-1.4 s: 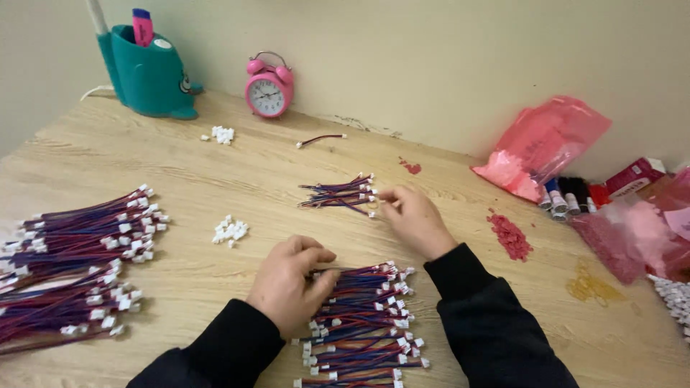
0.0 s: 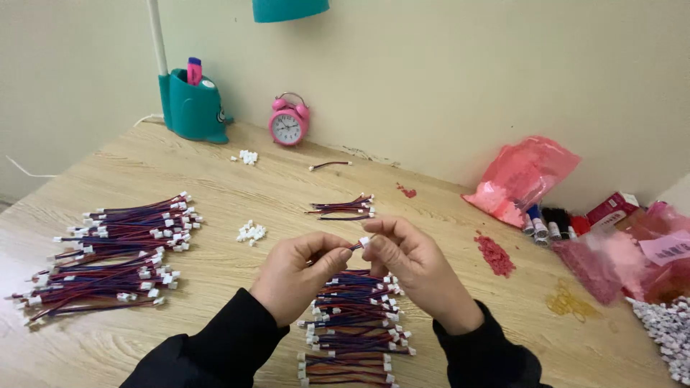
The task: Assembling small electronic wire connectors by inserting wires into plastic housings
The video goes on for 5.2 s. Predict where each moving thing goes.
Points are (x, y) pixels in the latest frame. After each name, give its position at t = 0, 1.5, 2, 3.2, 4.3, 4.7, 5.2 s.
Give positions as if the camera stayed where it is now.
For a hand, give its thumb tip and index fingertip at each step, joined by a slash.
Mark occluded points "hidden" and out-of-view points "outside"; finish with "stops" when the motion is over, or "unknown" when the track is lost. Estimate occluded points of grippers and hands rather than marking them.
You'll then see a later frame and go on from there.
red and blue wire pair with white plug: (349, 249) (363, 260) (362, 258) (362, 254) (348, 265) (346, 269) (347, 271)
left hand: (348, 252)/(354, 254) (352, 263)/(353, 259) (361, 261)/(361, 257) (356, 256)/(356, 255) (236, 237)/(239, 232) (248, 244)/(242, 235) (250, 243)/(245, 240)
right hand: (375, 242)/(365, 230) (384, 257)/(375, 268) (377, 256)/(371, 262) (378, 253)/(369, 253) (359, 268)/(353, 272) stops

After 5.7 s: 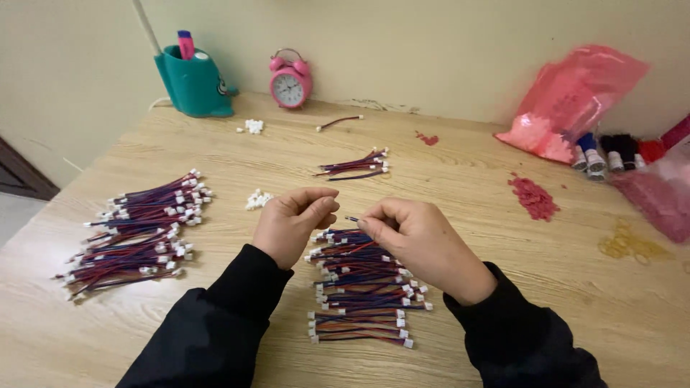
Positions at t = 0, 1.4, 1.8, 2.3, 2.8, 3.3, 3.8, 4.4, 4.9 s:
red and blue wire pair with white plug: (359, 221) (345, 212) (344, 212) (346, 214) (345, 212) (345, 215) stops
left hand: (331, 203)/(334, 193) (328, 215)/(334, 206) (328, 216)/(334, 207) (331, 218)/(336, 210) (329, 217)/(334, 208) (330, 219)/(335, 211) (332, 220)/(336, 211) (332, 219)/(341, 215) (337, 218)/(342, 219)
right hand: (364, 222)/(359, 228) (350, 213)/(346, 219) (349, 212)/(346, 218) (349, 216)/(351, 221) (351, 214)/(352, 225) (349, 216)/(352, 226) (351, 217)/(353, 226) (348, 212)/(351, 221) (347, 217)/(346, 222)

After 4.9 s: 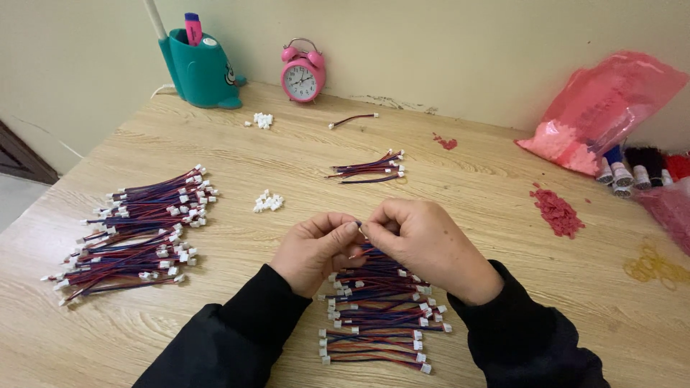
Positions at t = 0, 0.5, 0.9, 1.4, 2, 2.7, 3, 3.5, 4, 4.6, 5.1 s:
small white connector housing: (357, 225) hidden hidden hidden (350, 222) (351, 222) (356, 224) (353, 221) (343, 219) stops
left hand: (353, 226)/(357, 226) (357, 224)/(358, 224) (359, 227)/(358, 224) (349, 221)/(355, 220) (345, 222)/(351, 215) (346, 225)/(352, 216) (349, 228)/(354, 218) (348, 223)/(352, 213) (340, 217)/(346, 210) stops
right hand: (367, 229)/(365, 234) (366, 225)/(364, 231) (368, 224)/(367, 231) (366, 225)/(366, 231) (367, 227)/(368, 231) (367, 226)/(370, 231) (365, 228)/(369, 233) (362, 222)/(359, 227) (353, 232)/(350, 235) (359, 221)/(369, 227) (359, 221)/(367, 230)

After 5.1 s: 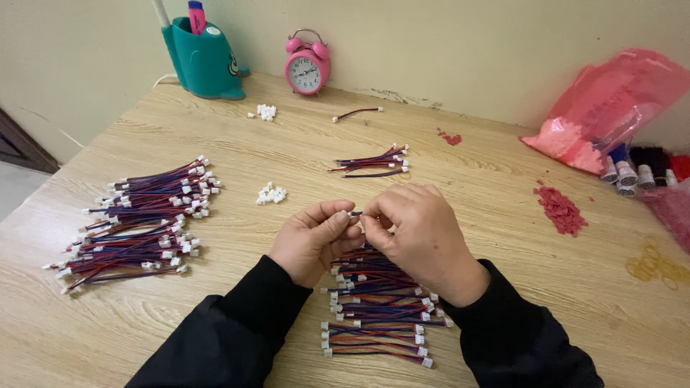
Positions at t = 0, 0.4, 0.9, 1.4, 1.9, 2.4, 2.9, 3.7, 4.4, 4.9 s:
red and blue wire pair with white plug: (359, 214) (356, 217) (381, 230) (374, 219) (364, 228) stops
red and blue wire pair with white plug: (374, 175) (374, 175) (374, 175) (379, 186) (391, 203) (381, 198) (378, 213) (369, 199) (345, 201) (352, 194)
small white connector housing: (349, 213) (350, 215) (346, 219) (341, 223) (336, 227) stops
left hand: (345, 215)/(351, 207) (347, 216)/(351, 209) (353, 221)/(353, 214) (343, 219)/(349, 210) (334, 218)/(339, 208) (341, 211)/(347, 197) (380, 208)/(388, 199) (347, 206)/(350, 209) (344, 202)/(349, 202) (343, 199)/(344, 195)
right hand: (364, 215)/(372, 225) (355, 214)/(359, 223) (408, 182)/(406, 174) (405, 185)/(403, 178) (409, 188)/(404, 184) (420, 193)/(418, 181) (390, 205)/(387, 184) (407, 185)/(399, 195) (352, 200)/(353, 206) (360, 192)/(360, 200)

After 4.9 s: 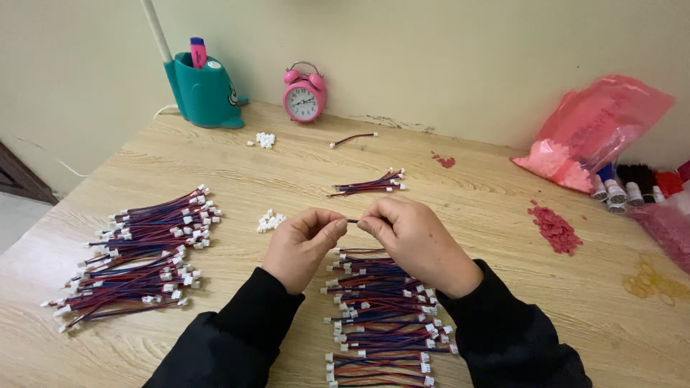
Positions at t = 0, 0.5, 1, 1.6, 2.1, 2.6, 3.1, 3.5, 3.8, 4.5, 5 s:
red and blue wire pair with white plug: (354, 221) (355, 224) (358, 221) (355, 224) (353, 226) (356, 225) (348, 238) (347, 236) (348, 237) stops
left hand: (344, 224)/(344, 219) (347, 227)/(345, 227) (270, 204)/(270, 194) (278, 236)/(274, 226) (283, 245)/(283, 238) (329, 224)/(331, 216) (330, 230)/(342, 226) (331, 232)/(343, 229) (333, 233)/(344, 228) (335, 234)/(344, 235) (342, 240)/(343, 243)
right hand: (361, 218)/(361, 225) (363, 222)/(354, 219) (362, 223)/(360, 225) (358, 224)/(355, 228) (356, 228)/(354, 231) (358, 227)/(355, 233) (350, 238)/(351, 243) (353, 238)/(353, 243) (352, 238)/(358, 245) (354, 241)/(358, 244) (351, 242)/(352, 247)

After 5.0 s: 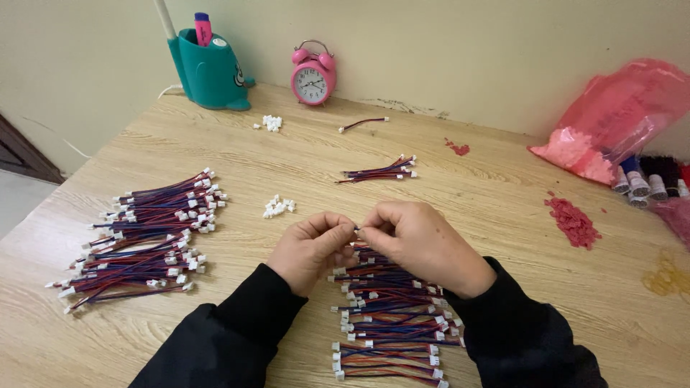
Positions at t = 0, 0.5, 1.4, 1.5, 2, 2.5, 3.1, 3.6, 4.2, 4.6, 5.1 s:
small white connector housing: (355, 227) (347, 221) (350, 227) (351, 228) (350, 232) (350, 231) (347, 228) (349, 223) (342, 219) (344, 223) (346, 223)
left hand: (352, 228)/(352, 231) (340, 219)/(345, 220) (341, 224)/(350, 219) (344, 226)/(349, 218) (347, 229)/(348, 218) (346, 230)/(348, 220) (343, 224)/(348, 224) (342, 223)/(346, 223) (337, 216)/(342, 216) (341, 221)/(346, 218) (343, 220)/(347, 217)

